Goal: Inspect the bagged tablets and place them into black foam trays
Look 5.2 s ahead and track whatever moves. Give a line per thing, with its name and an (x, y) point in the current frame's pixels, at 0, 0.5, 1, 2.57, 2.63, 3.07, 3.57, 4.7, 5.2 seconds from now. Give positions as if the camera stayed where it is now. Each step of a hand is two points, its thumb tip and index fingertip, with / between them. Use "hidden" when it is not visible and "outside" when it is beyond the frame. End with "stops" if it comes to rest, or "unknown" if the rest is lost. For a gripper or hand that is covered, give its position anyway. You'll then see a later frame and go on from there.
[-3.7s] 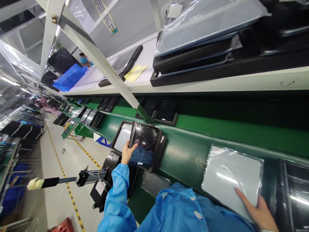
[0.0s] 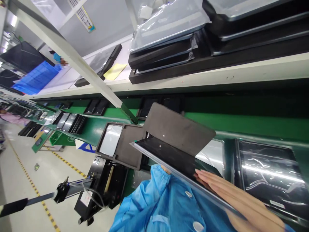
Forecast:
bagged gray tablet: (186, 171) (191, 161) (196, 153) (184, 156) (177, 157) (172, 162) (188, 164) (195, 165) (205, 171)
dark foam sheet: hidden (137, 136) (131, 144) stops

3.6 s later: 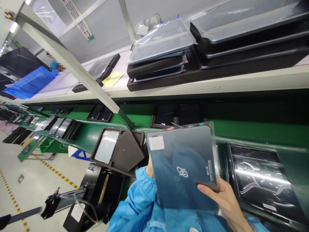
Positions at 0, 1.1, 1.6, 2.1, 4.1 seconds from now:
bagged gray tablet: (183, 169) (191, 170) (200, 175) (200, 177) (128, 156)
left hand: (162, 137)/(170, 139) (172, 150)/(160, 138) (180, 157)/(170, 143) (174, 159)/(164, 143) (114, 151)/(117, 151)
right hand: (196, 183)/(195, 176) (202, 184)/(199, 176) (209, 191)/(211, 187) (208, 192)/(209, 189) (176, 158)/(179, 154)

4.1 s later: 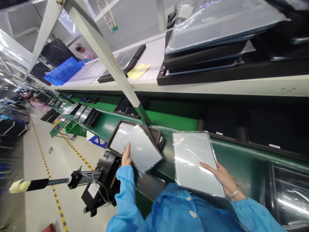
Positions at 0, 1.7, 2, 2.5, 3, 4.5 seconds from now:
bagged silver tablet: (196, 162) (140, 141) (149, 148) stops
black foam tray: (246, 129) (246, 129) (246, 129) outside outside (233, 180)
pair of bagged tablets: (249, 126) (249, 126) (249, 126) outside (301, 124) outside
left hand: (130, 143)/(133, 143) (136, 128)/(128, 122) (203, 128)/(199, 125) (243, 121)/(237, 122) (220, 120)/(217, 121) (186, 157)/(191, 145)
right hand: (199, 163)/(202, 159) (224, 163)/(224, 162) (237, 181)/(240, 177) (233, 178)/(242, 173) unknown

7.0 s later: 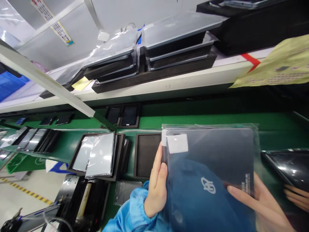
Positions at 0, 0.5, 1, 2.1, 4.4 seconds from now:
pair of bagged tablets: (211, 179) (212, 181) (216, 185) (220, 197) (212, 168)
left hand: (162, 163)/(159, 146) (182, 176)/(162, 144) (182, 178)/(163, 148) (169, 185)/(182, 177) (168, 173)/(176, 166)
right hand: (223, 180)/(222, 159) (222, 182)/(224, 161) (226, 192)/(228, 168) (207, 204)/(209, 196) unknown

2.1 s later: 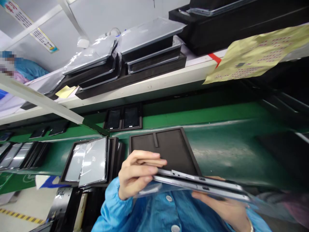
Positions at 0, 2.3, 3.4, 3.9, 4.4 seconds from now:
pair of bagged tablets: (196, 184) (196, 160) (180, 195) (176, 199) (181, 189)
left hand: (148, 180)/(155, 170) (157, 170)/(165, 163) (143, 194)/(141, 178) (144, 194)/(144, 184) (165, 189)/(165, 183)

